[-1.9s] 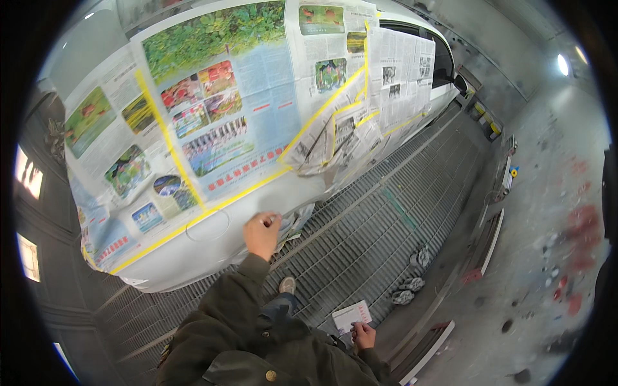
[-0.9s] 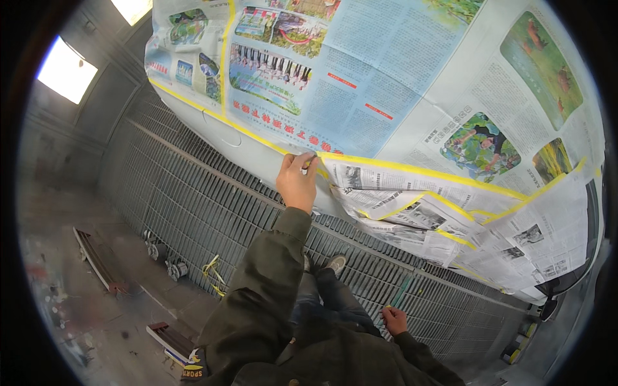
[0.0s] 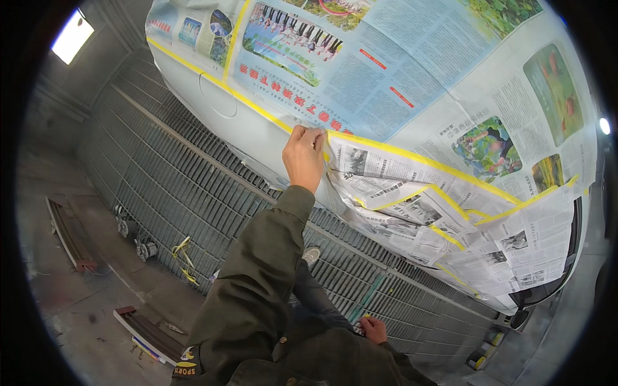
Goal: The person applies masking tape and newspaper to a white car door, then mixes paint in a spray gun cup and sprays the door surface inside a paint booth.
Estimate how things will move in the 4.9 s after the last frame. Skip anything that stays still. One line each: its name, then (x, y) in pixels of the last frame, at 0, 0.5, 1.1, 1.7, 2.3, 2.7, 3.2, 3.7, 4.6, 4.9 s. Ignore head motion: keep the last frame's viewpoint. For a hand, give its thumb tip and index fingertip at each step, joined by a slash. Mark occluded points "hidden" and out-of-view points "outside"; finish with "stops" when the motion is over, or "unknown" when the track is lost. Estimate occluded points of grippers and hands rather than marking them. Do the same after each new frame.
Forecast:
left hand: (323, 137)/(321, 132) (324, 136)/(323, 132) (324, 136)/(321, 132) (328, 135)/(325, 131) (327, 135)/(325, 132) (328, 133)/(323, 132) (333, 154)/(329, 149) (338, 187)/(330, 181) (339, 198)/(335, 198) (348, 202)/(341, 200)

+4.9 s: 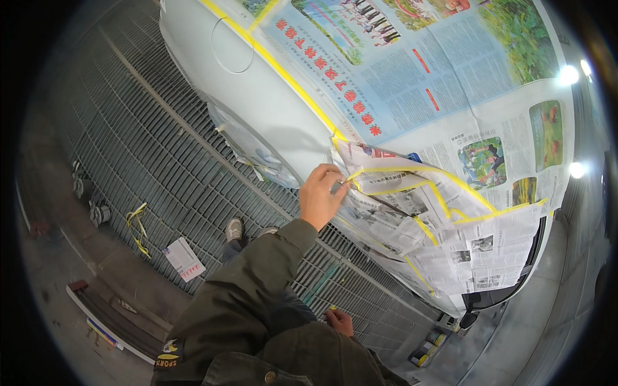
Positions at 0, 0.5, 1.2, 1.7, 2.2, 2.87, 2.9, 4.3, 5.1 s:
yellow masking tape roll: (332, 310) (386, 290) (536, 241) (546, 212) (534, 229) (478, 275) (476, 276) (447, 275) (441, 288)
black-and-white newspaper sheet with yellow tape: (425, 210) (434, 221) (456, 226) (486, 236) (484, 244) (460, 235) (459, 233) (428, 214) (433, 221)
left hand: (346, 184)/(340, 181) (339, 172)/(327, 165) (403, 169)/(410, 154) (491, 205)/(499, 198) (515, 205)/(523, 200) (463, 255)/(470, 253) (459, 258)/(467, 256) (403, 214)/(399, 201) (366, 188)/(358, 182)
right hand: (328, 311)/(325, 315) (383, 290)/(377, 292) (529, 232)/(529, 232) (534, 201)/(536, 204) (516, 228)/(523, 227) (461, 275)/(468, 274) (458, 276)/(465, 276) (458, 264)/(457, 267) (462, 278)/(453, 281)

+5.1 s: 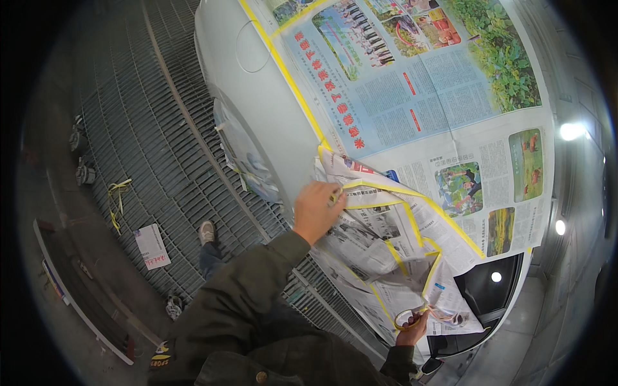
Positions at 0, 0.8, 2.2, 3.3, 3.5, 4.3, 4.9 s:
yellow masking tape roll: (407, 320) (371, 338) (358, 331) (349, 305) (347, 300) (355, 293) (377, 300)
black-and-white newspaper sheet with yellow tape: (406, 246) (394, 245) (389, 242) (381, 250) (382, 254) (386, 261) (388, 265)
left hand: (342, 197)/(336, 190) (331, 155)/(323, 172) (330, 174)/(332, 188) (323, 229)/(326, 241) (325, 240)/(328, 252) (338, 280)/(341, 292) (324, 293)/(326, 300)
right hand: (430, 312)/(420, 315) (390, 330)/(381, 331) (370, 318)/(364, 323) (361, 293)/(354, 294) (358, 289)/(351, 288) (354, 279)/(354, 284) (369, 296)/(368, 296)

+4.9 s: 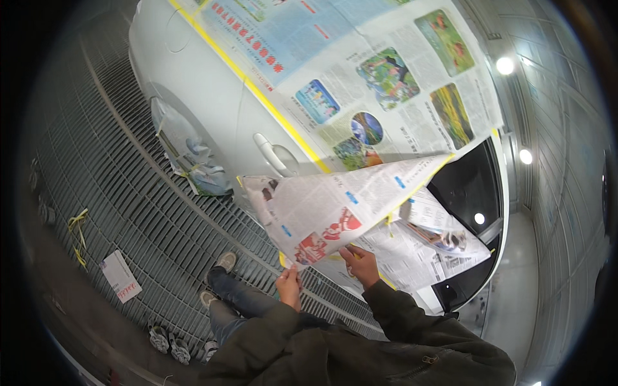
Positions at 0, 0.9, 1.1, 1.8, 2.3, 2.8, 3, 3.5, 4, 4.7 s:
yellow masking tape roll: (354, 255) (336, 331) (339, 262) (344, 242) (350, 239) (354, 237) (355, 238) (355, 240) (358, 238) (362, 232)
black-and-white newspaper sheet with yellow tape: (352, 212) (346, 236) (341, 231) (345, 231) (345, 229) (348, 222) (340, 225) (343, 223) (348, 215) (352, 211)
left hand: (293, 266)/(297, 274) (305, 282)/(308, 288) (312, 281)/(315, 286) (322, 292)/(323, 296) (311, 282)/(311, 282) (287, 257)/(285, 256) (288, 247)/(280, 247) (289, 232)/(300, 229) (307, 223)/(310, 223) (317, 233)/(315, 229)
right hand: (343, 251)/(342, 254) (342, 335)/(348, 338) (347, 286)/(343, 288) (334, 265)/(329, 251) (343, 259)/(336, 248) (346, 256)/(338, 245) (347, 257)/(339, 246) (348, 263)/(340, 250) (348, 255)/(340, 245) (352, 246)/(343, 237)

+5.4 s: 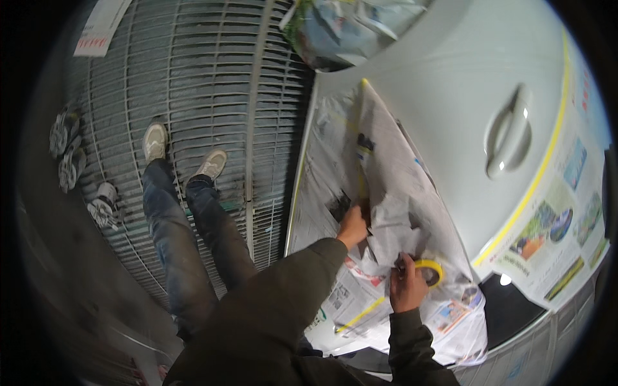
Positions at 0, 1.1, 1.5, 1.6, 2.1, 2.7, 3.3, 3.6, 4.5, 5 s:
yellow masking tape roll: (428, 273) (366, 329) (362, 313) (362, 311) (341, 314) (302, 335) (301, 307) hidden hidden hidden
black-and-white newspaper sheet with yellow tape: (401, 232) (410, 272) stops
left hand: (358, 216)/(360, 208) (405, 340)/(402, 336) (420, 303)/(420, 297) (419, 299)/(419, 293) (410, 310)/(405, 305) (379, 325)/(376, 320) (348, 374)/(332, 361) unknown
right hand: (396, 270)/(403, 256) (395, 363)/(414, 348) (387, 328)/(383, 327) (388, 324)/(384, 322) (376, 325)/(372, 323) (339, 343)/(336, 342) (346, 333)/(340, 307) (286, 310)/(275, 288) (289, 253)/(283, 231) outside

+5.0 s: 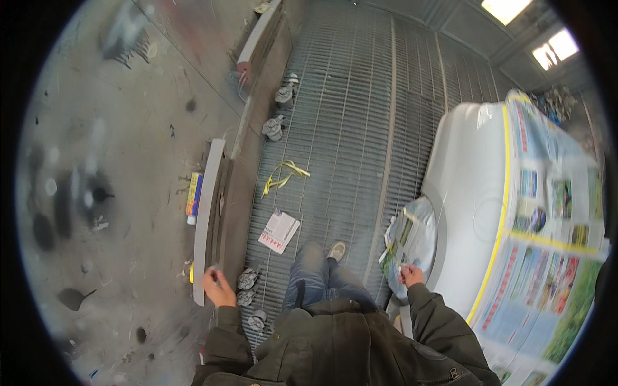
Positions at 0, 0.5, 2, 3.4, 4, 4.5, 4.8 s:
left hand: (219, 273)/(213, 269) (291, 183)/(290, 196) (442, 1)/(441, 3) (551, 115)/(550, 113) (549, 183)/(550, 187) (538, 189)/(539, 190) (546, 181)/(545, 181)
right hand: (402, 268)/(400, 267) (409, 159)/(417, 165) (448, 78)/(441, 80) (546, 128)/(543, 128) (557, 145)/(552, 147) (560, 153)/(556, 152) (563, 150)/(558, 150)

